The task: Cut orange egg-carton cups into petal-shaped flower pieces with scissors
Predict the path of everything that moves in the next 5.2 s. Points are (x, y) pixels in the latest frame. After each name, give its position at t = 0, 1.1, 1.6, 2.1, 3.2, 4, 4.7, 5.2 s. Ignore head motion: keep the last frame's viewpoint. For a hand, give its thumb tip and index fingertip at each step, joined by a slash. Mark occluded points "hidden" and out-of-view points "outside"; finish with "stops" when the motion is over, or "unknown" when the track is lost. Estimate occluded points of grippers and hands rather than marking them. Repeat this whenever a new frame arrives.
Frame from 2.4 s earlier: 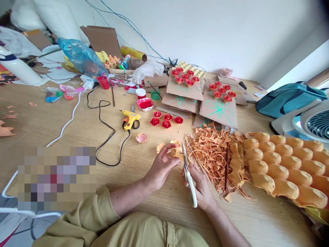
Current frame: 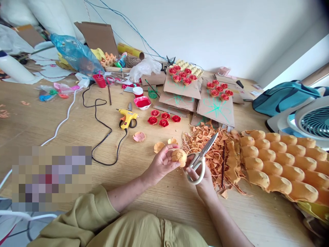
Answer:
white-handled scissors: (200, 157) (202, 156) (187, 166) (184, 166) (185, 170) (185, 171) (184, 172) (188, 165)
orange egg-carton cup piece: (179, 157) (183, 169) (176, 154) (174, 153) (178, 160) (178, 161) (174, 157) (176, 161)
left hand: (181, 163)/(178, 148) (184, 170)/(180, 169) (176, 156)/(176, 153) (175, 154)/(175, 154) (179, 160)/(181, 159) (180, 162)/(181, 162) (177, 161)/(179, 162) (177, 160)/(176, 159)
right hand: (187, 168)/(189, 161) (189, 168)/(192, 162) (185, 174)/(192, 174) (183, 173)/(188, 172) (183, 177)/(188, 175) (183, 178)/(187, 174) (182, 179)/(189, 179) (187, 170)/(193, 176)

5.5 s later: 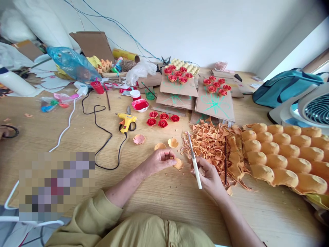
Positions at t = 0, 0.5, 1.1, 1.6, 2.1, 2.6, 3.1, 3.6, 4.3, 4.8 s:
white-handled scissors: (194, 161) (193, 161) (201, 157) (201, 161) (196, 162) (189, 165) (190, 166) stops
orange egg-carton cup piece: (177, 163) (178, 167) (183, 165) (183, 161) (179, 152) (179, 145) (181, 148) (180, 149) stops
left hand: (178, 162)/(175, 163) (184, 178)/(177, 175) (184, 177)/(185, 160) (183, 171)/(185, 168) (180, 158)/(178, 157) (182, 150)/(179, 153) (184, 154)/(184, 156) (184, 155)/(184, 158) (186, 157)/(186, 157) (185, 157)/(185, 159)
right hand: (189, 170)/(192, 170) (184, 175)/(187, 171) (188, 170)/(192, 162) (187, 168)/(192, 164) (187, 170)/(190, 168) (185, 171)/(186, 175) (186, 173)/(183, 170) (187, 175)/(180, 165) (189, 175)/(181, 169) (189, 176)/(186, 175)

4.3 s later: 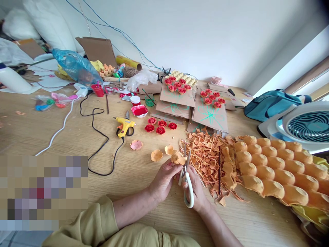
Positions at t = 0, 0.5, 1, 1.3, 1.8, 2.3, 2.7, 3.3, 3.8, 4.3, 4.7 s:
white-handled scissors: (186, 175) (187, 176) (186, 176) (186, 176) (185, 177) (196, 164) (204, 163) (201, 164) (188, 176) (194, 170) (186, 173)
orange egg-carton cup piece: (178, 158) (178, 158) (177, 158) (176, 157) (176, 156) (178, 159) (184, 166) (182, 176) (175, 165) (176, 163) (174, 158)
left hand: (183, 165)/(183, 165) (182, 165)/(181, 168) (181, 164)/(181, 167) (179, 162)/(180, 163) (178, 161)/(180, 157) (179, 163)/(181, 161) (184, 172)/(186, 166) (188, 178)/(184, 176) (173, 161)/(172, 162) (177, 162)/(175, 164) (175, 159)/(173, 158)
right hand: (185, 184)/(177, 178) (185, 185)/(181, 184) (184, 183)/(182, 184) (182, 182)/(183, 185) (182, 181)/(184, 186) (187, 173)/(187, 168) (191, 171)/(193, 165) (189, 175)/(191, 168) (192, 175)/(183, 186) (190, 175)/(187, 180) (184, 178)/(191, 182)

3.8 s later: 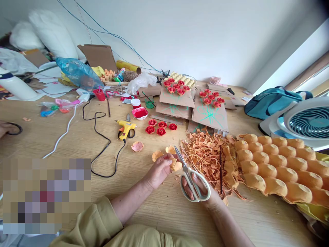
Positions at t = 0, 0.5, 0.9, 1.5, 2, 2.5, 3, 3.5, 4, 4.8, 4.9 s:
white-handled scissors: (189, 176) (194, 170) (187, 173) (185, 173) (186, 175) (187, 177) (187, 177) (186, 176) (194, 165) (195, 167) (197, 165)
orange egg-carton cup piece: (175, 165) (177, 163) (175, 159) (176, 161) (178, 165) (178, 166) (174, 163) (173, 162) (178, 169) (179, 177) (179, 172)
left hand: (173, 161)/(172, 162) (178, 163)/(176, 165) (175, 160)/(174, 158) (177, 161)/(177, 160) (180, 164)/(181, 164) (180, 165)/(182, 167) (178, 166)/(180, 168) (175, 164)/(177, 166) (179, 169)/(176, 166) (184, 175)/(184, 171) (185, 178)/(185, 168)
right hand: (193, 175)/(184, 186) (191, 174)/(189, 179) (186, 178)/(192, 182) (186, 178)/(190, 180) (187, 182)/(190, 180) (186, 183)/(192, 184) (186, 184)/(193, 187) (186, 182)/(194, 187) (188, 175)/(190, 173) (183, 180)/(188, 175) (186, 178)/(189, 172)

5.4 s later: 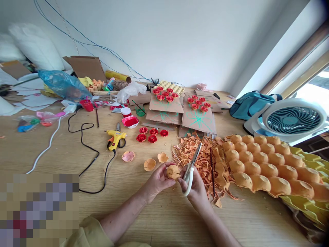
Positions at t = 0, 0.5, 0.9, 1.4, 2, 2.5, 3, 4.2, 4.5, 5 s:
white-handled scissors: (191, 169) (183, 175) (177, 180) (177, 181) (177, 181) (178, 182) (178, 182) (193, 168) (186, 172) (183, 183)
orange egg-carton cup piece: (173, 172) (166, 164) (164, 161) (164, 163) (165, 167) (165, 167) (164, 164) (174, 174) (171, 183) (168, 178)
left hand: (176, 182)/(175, 166) (169, 170)/(165, 157) (167, 168)/(162, 156) (168, 169)/(163, 156) (171, 172)/(164, 160) (171, 173)/(165, 161) (169, 170)/(162, 157) (177, 182)/(175, 166) (175, 179)/(175, 171) (167, 175)/(173, 166)
right hand: (178, 181)/(182, 173) (179, 180)/(181, 186) (172, 185)/(174, 192) (172, 188)/(174, 191) (173, 188)/(176, 191) (174, 189)/(177, 192) (175, 188)/(178, 194) (179, 180)/(183, 173) (176, 189)/(179, 180) (186, 182)/(180, 196)

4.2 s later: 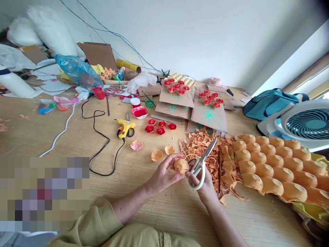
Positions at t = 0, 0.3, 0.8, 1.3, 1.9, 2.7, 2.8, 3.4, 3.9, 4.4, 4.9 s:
white-handled scissors: (201, 163) (193, 166) (189, 176) (197, 166) (187, 172) (185, 173) (185, 173) (185, 175) (185, 176) (185, 176) (186, 171)
orange egg-carton cup piece: (181, 166) (177, 174) (176, 170) (179, 171) (175, 159) (175, 162) (177, 163) (178, 164) (175, 164) (171, 161) (174, 162)
left hand: (185, 174)/(183, 159) (182, 171)/(182, 164) (175, 166)/(181, 159) (181, 169)/(182, 164) (176, 160)/(175, 159) (177, 162)/(177, 164) (178, 163)/(178, 164) (178, 164)/(180, 165) (178, 165)/(180, 166) (174, 165)/(177, 166) (174, 163)/(174, 164)
right hand: (187, 172)/(190, 166) (183, 180)/(186, 172) (194, 175)/(185, 188) (201, 166)/(190, 174) (186, 177)/(191, 182) (185, 180)/(190, 180) (185, 180)/(189, 180) (185, 182)/(190, 182) (184, 183)/(191, 185) (184, 183)/(191, 187) (185, 177)/(193, 183)

